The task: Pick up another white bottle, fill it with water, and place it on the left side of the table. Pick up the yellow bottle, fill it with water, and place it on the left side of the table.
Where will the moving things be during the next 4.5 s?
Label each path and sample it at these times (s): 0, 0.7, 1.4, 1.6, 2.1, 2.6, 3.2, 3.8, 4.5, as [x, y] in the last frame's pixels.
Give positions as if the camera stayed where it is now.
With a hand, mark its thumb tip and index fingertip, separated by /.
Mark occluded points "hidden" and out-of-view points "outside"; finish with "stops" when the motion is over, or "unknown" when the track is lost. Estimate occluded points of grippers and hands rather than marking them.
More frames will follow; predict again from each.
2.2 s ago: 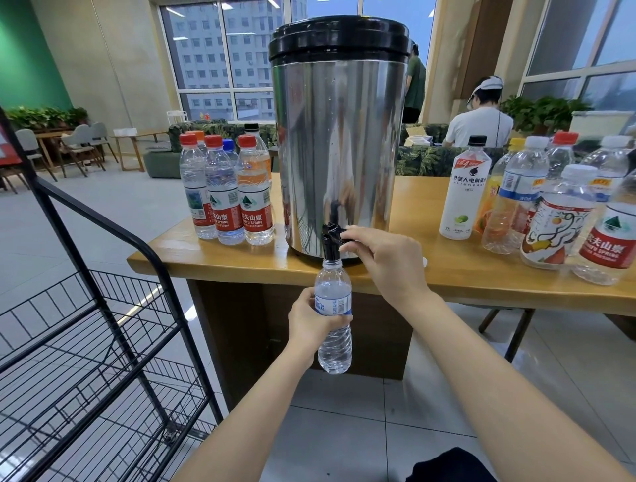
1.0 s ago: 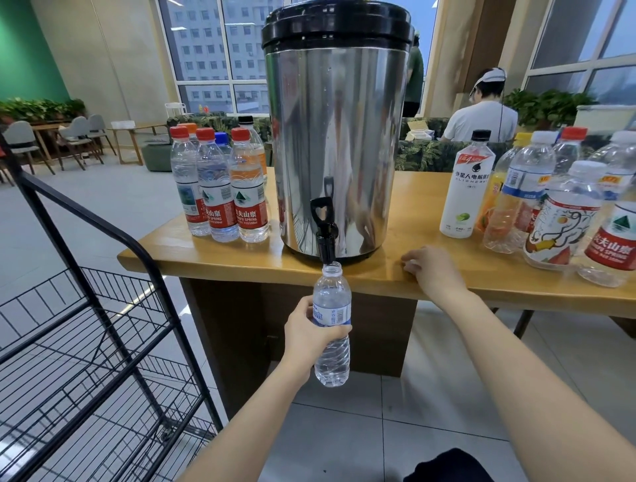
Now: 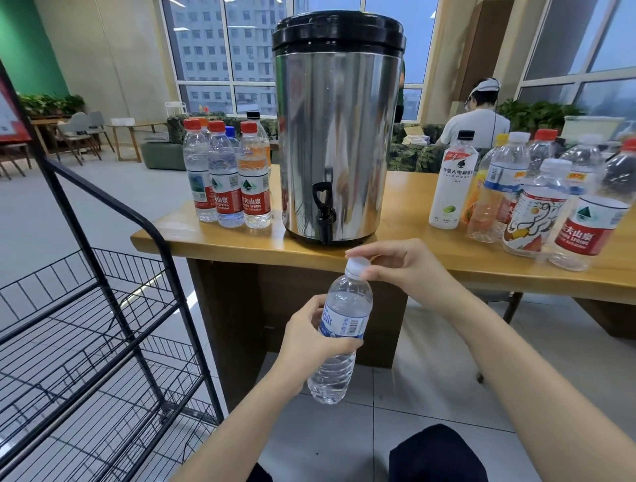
clear bottle with blue label: [340, 338] [335, 338] [291, 316] [233, 254] [179, 184] [192, 182] [200, 184] stops
white bottle cap: [358, 266] [370, 275] [254, 203] [226, 185] [168, 131] [184, 131] stops
white bottle with lime label: [453, 184] [453, 184] [453, 184] [453, 184] [453, 184] [453, 184] [453, 184] [453, 184] [432, 198]
black bottle cap: [466, 135] [466, 135] [466, 135] [466, 135] [466, 135] [466, 135] [466, 135] [466, 135] [445, 139]
left hand: [362, 343]/[341, 302] [354, 347]/[351, 303] [320, 317]/[296, 274] [262, 250]/[234, 223] [200, 172]/[175, 161] [219, 205]/[179, 189] [326, 172]/[309, 151] [450, 180]/[432, 179] [457, 195]/[425, 184]
right hand: [358, 274]/[347, 253] [356, 256]/[379, 275] [295, 241]/[322, 258] [262, 220]/[273, 236] [219, 225]/[227, 224] [224, 230]/[227, 223] [333, 225]/[328, 210] [456, 227]/[459, 197] [450, 220]/[459, 190]

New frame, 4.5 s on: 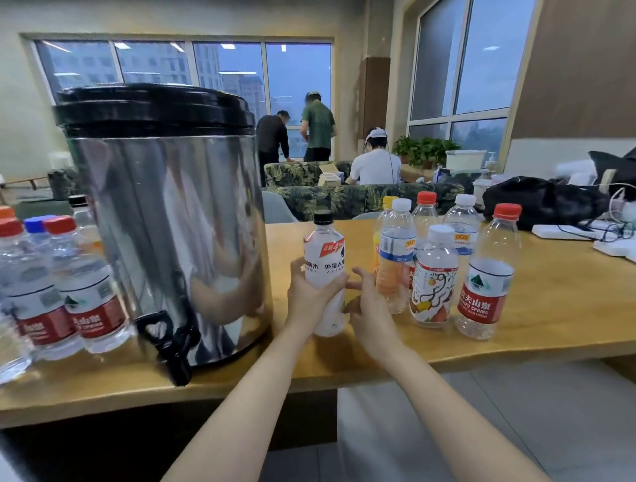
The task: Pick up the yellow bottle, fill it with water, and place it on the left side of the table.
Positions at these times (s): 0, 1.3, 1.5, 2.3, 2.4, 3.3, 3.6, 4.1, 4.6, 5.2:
white bottle with lime label: [325, 277] [225, 481] [220, 481] outside [234, 469] [218, 479] [206, 468] [200, 461] [198, 457] [200, 453]
black bottle cap: [323, 217] [225, 409] [220, 419] [267, 344] [294, 333] [278, 365] stops
black dispenser tap lever: [156, 330] [156, 330] [156, 330] [156, 330] [156, 330] [156, 330] [159, 332] [159, 332] [162, 354] [155, 359]
left hand: [349, 277]/[315, 262] outside/[244, 449] outside/[243, 443] outside/[257, 451] [248, 480]/[255, 434] [94, 360]/[97, 343] [152, 311]/[168, 297] [143, 324]/[155, 301] [135, 387]/[147, 364] [142, 386]/[145, 370]
right hand: [347, 306]/[351, 268] [244, 403]/[214, 399] [224, 416]/[210, 402] [271, 350]/[260, 337] [286, 336]/[291, 324] outside/[219, 413] [162, 479]/[206, 414] [158, 465]/[209, 403] [156, 462]/[205, 400] [164, 455]/[209, 399]

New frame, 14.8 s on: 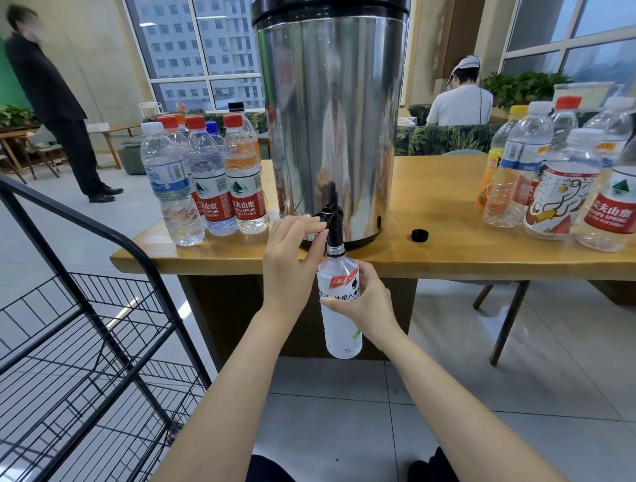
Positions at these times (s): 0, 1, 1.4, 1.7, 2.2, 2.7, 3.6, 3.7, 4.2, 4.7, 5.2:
white bottle with lime label: [341, 305] [341, 305] [340, 304] [340, 305] [341, 304] [350, 323] [357, 315] [358, 317] [358, 336] [349, 345] [351, 351]
black bottle cap: [419, 236] [419, 236] [419, 236] [419, 236] [419, 236] [419, 236] [416, 233] [408, 237] [372, 259] [362, 273] [366, 276]
black dispenser tap lever: [327, 216] [326, 216] [326, 216] [327, 215] [332, 195] stops
left hand: [320, 231]/[318, 225] [321, 232]/[318, 226] [321, 232]/[318, 225] [316, 228]/[317, 223] [331, 179]/[337, 167] [367, 354]/[335, 305] [381, 336]/[352, 300] [381, 337]/[352, 302] [382, 358]/[351, 314] [369, 369]/[347, 323] [362, 379]/[354, 330]
right hand: [321, 298]/[344, 263] [321, 298]/[345, 263] [319, 298]/[344, 262] [320, 299]/[344, 263] [323, 299]/[346, 265] [333, 324]/[353, 279] [405, 236]/[405, 229] [395, 242]/[399, 226] [368, 280]/[362, 253] [361, 290]/[343, 269] [364, 295]/[353, 273]

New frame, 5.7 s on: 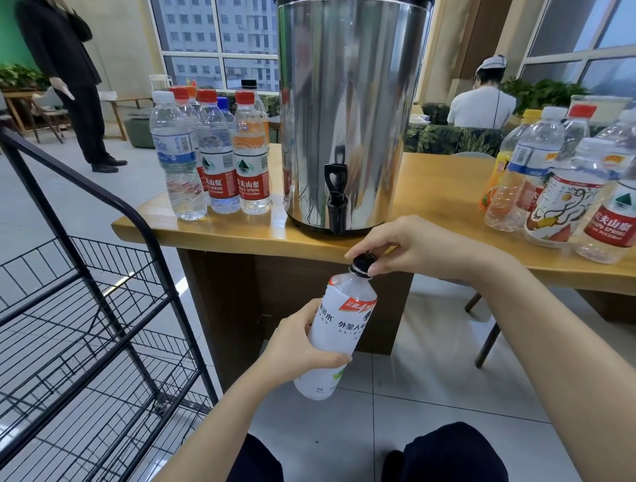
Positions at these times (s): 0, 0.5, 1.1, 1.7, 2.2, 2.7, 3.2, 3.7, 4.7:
white bottle with lime label: [337, 333] [335, 335] [332, 332] [334, 336] [322, 330] [323, 334] [321, 334] [282, 315] [241, 294]
black bottle cap: [365, 263] [366, 272] [367, 263] [369, 278] [372, 242] [361, 262] [349, 268] [302, 247] [240, 225]
left hand: [350, 358]/[341, 311] [350, 359]/[338, 310] [347, 357]/[333, 306] [344, 363]/[331, 306] [335, 355]/[320, 298] [335, 357]/[320, 303] [334, 360]/[323, 305] [299, 339]/[284, 285] [254, 320]/[238, 273]
right hand: [369, 271]/[344, 258] [346, 265]/[356, 265] [370, 275]/[355, 256] [348, 268]/[374, 275] [378, 258]/[358, 235] [366, 274]/[347, 253] [340, 250]/[351, 257] [284, 220]/[321, 241] [214, 222]/[261, 230]

